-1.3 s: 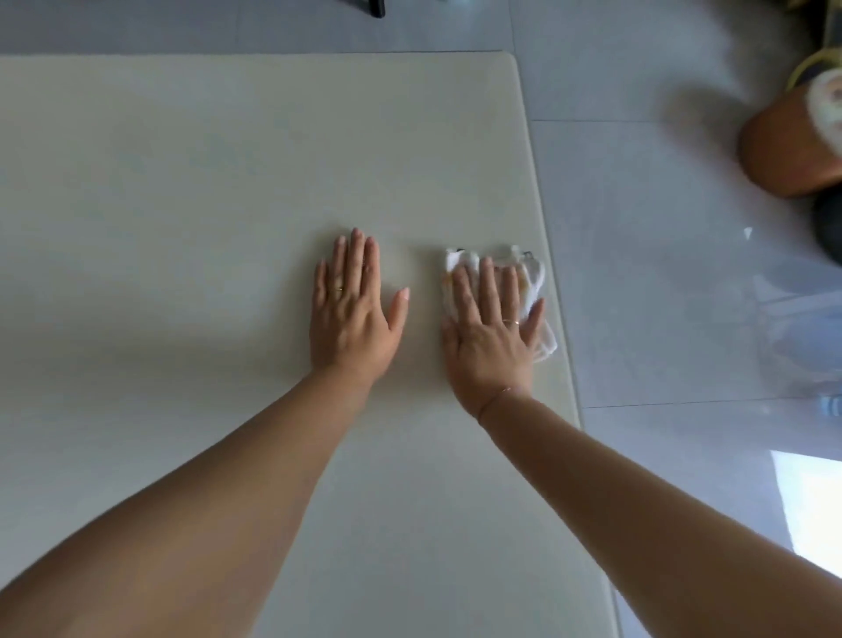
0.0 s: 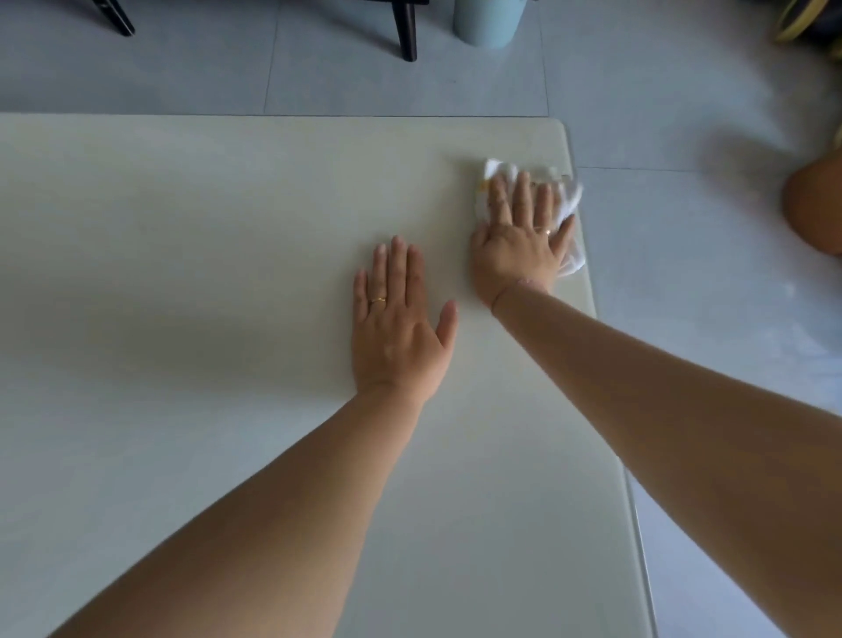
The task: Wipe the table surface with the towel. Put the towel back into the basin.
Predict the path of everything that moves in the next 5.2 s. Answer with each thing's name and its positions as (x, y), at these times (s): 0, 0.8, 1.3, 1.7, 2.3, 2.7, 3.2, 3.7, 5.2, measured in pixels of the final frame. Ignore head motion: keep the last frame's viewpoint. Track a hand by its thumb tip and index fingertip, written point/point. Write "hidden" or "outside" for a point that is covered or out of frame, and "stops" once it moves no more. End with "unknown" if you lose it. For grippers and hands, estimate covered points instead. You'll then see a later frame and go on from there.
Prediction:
white patterned towel: (530, 214) (551, 140) (532, 333) (546, 477) (620, 614) outside outside outside hidden
left hand: (444, 298)/(405, 246) (447, 299)/(407, 250) (433, 299)/(394, 246) (465, 490)/(431, 426) (443, 611)/(414, 532) (447, 611)/(415, 531) outside outside unknown
right hand: (482, 224)/(494, 175) (519, 146)/(526, 104) (497, 369)/(490, 309) (507, 523)/(500, 457) outside/(578, 570) outside outside outside unknown

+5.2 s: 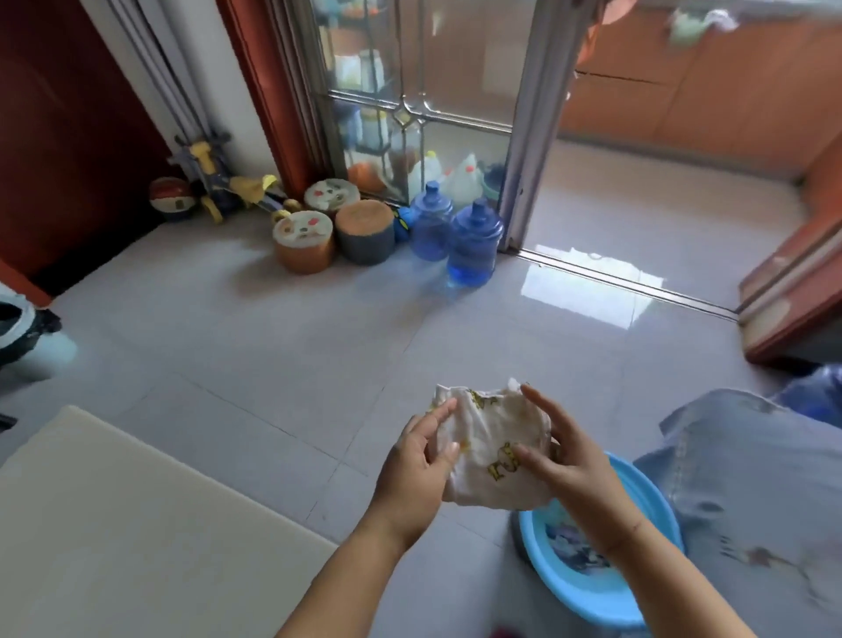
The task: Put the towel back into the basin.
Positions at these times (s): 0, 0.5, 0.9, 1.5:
white patterned towel: (492, 446) (668, 548) (629, 601) (592, 606)
left hand: (456, 439)/(462, 397) (639, 539)/(641, 497) (606, 600)/(611, 558) (569, 616)/(571, 586)
right hand: (512, 449)/(517, 389) (685, 580)/(686, 526) (645, 635)/(643, 583) outside/(613, 609)

